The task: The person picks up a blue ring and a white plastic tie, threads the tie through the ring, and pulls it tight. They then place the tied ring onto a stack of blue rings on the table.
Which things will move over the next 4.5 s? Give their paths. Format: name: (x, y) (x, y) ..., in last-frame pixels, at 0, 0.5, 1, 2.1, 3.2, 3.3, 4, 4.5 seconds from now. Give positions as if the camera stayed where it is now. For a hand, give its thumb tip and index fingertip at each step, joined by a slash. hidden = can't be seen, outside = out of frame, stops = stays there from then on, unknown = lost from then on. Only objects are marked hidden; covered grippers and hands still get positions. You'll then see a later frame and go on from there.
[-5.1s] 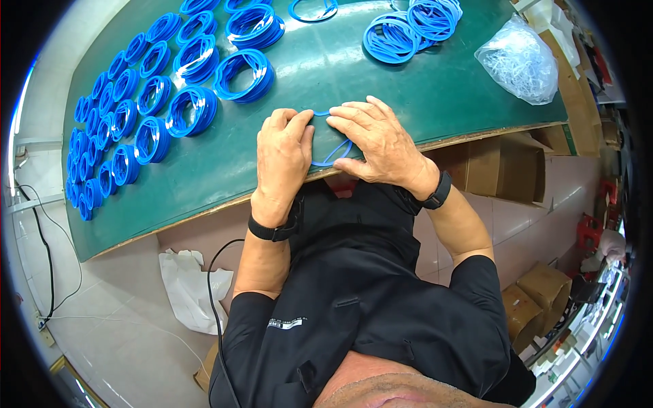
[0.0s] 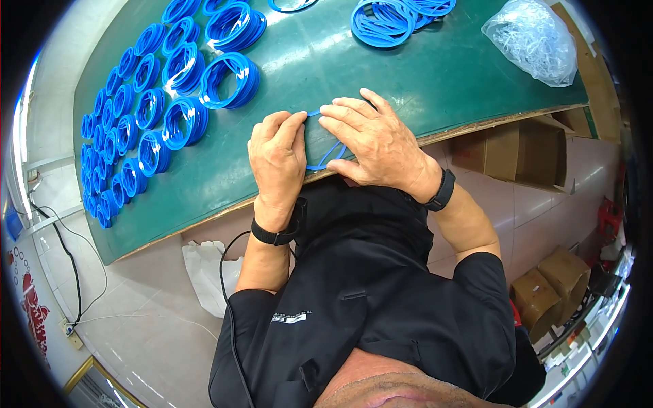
left hand: (301, 127)/(304, 117) (301, 127)/(304, 117) (301, 128)/(304, 118) (301, 127)/(303, 119) (330, 163)/(308, 140) (333, 164)/(309, 139) (339, 169)/(312, 141) (338, 169)/(313, 140)

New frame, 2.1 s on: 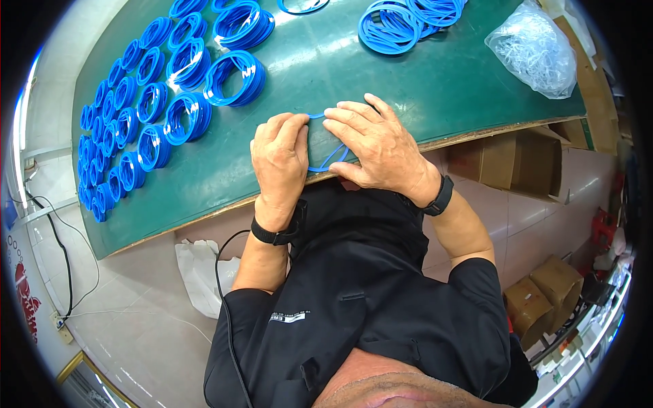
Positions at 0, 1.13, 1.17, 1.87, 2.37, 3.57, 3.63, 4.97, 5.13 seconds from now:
left hand: (304, 129)/(306, 120) (331, 165)/(310, 141) (333, 166)/(311, 141) (339, 171)/(315, 142) (339, 171)/(315, 142) (336, 165)/(303, 117) (336, 167)/(304, 119) stops
right hand: (335, 167)/(328, 124) (340, 148)/(332, 117) (338, 144)/(331, 115) (329, 113)/(324, 111) (325, 114)/(321, 109) (332, 122)/(328, 119) (329, 126)/(326, 121) (368, 153)/(363, 149) (381, 153)/(378, 148)

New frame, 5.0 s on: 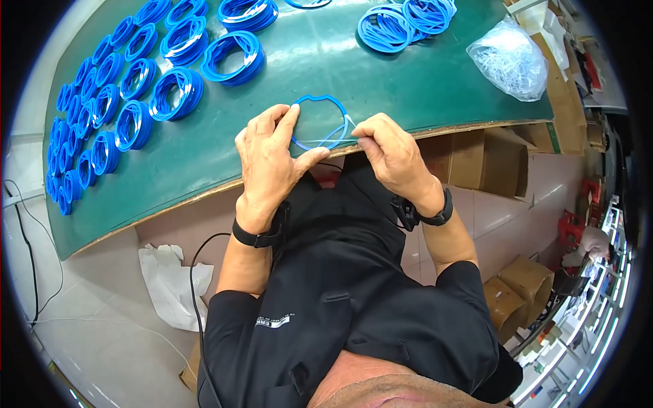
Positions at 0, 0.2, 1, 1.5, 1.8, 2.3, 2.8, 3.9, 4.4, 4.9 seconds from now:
blue ring: (318, 122) (319, 123) (323, 117) (323, 112) (320, 115) (321, 113) (320, 114) (320, 131) (323, 41) outside
thin white plastic strip: (345, 133) (355, 133) (369, 148) (436, 171) (487, 85) (515, 74) hidden hidden hidden hidden
left hand: (322, 153)/(294, 109) (320, 154)/(294, 109) (315, 148)/(296, 111) (312, 141)/(298, 109) (306, 145)/(291, 111) (308, 146)/(292, 112) (307, 145)/(291, 112) (317, 163)/(313, 156) (312, 147)/(302, 131) (320, 148)/(310, 131)
right hand: (360, 140)/(357, 134) (372, 140)/(370, 135) (404, 158)/(401, 154) (449, 150)/(447, 147) (513, 87)/(510, 82) (526, 74)/(526, 70) (527, 83)/(532, 75) (334, 163)/(330, 151) (334, 78)/(334, 69) (315, 12)/(316, 6)

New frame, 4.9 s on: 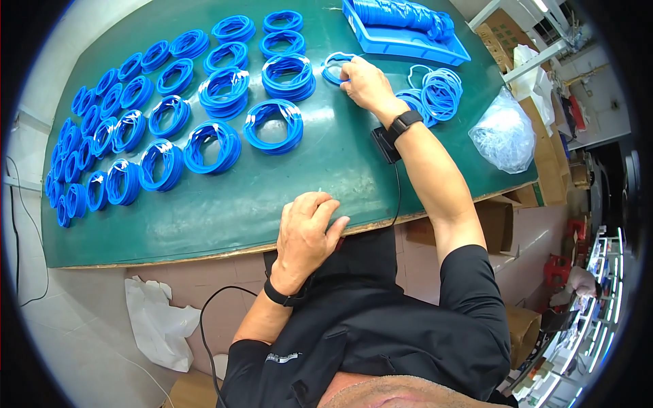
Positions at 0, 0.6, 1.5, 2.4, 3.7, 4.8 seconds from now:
blue ring: hidden hidden (400, 116) (400, 125) (360, 170) (338, 195)
left hand: (342, 221)/(335, 206) (342, 222)/(337, 206) (337, 219)/(331, 205) (334, 212)/(328, 201) (335, 214)/(329, 195) (329, 197)/(325, 171)
right hand: (343, 86)/(344, 80) (373, 103)/(375, 94) (399, 136)/(403, 129) (405, 131)/(412, 121) (368, 194)/(368, 183) (351, 215)/(353, 195)

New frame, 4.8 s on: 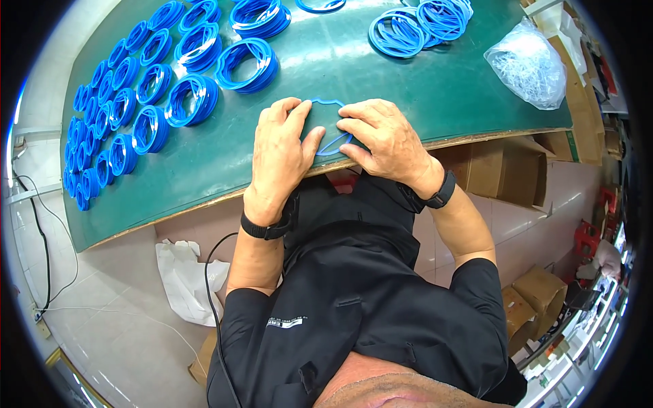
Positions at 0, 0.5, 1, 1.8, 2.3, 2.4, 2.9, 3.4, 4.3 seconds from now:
blue ring: (326, 128) (326, 129) (326, 131) (326, 132) (325, 130) (327, 130) (316, 133) (311, 130) (309, 128)
left hand: (319, 131)/(309, 103) (322, 124)/(318, 101) (320, 124)/(316, 103) (317, 124)/(314, 104) (315, 123)/(314, 105) (314, 123)/(314, 104) (300, 122)/(303, 106) (296, 119)/(297, 103) (292, 116)/(291, 100)
right hand: (345, 149)/(343, 126) (344, 152)/(341, 127) (343, 152)/(341, 126) (341, 154)/(342, 130) (342, 152)/(340, 126) (343, 152)/(342, 126) (329, 155)/(335, 134) (321, 152)/(330, 131) (317, 149)/(327, 130)

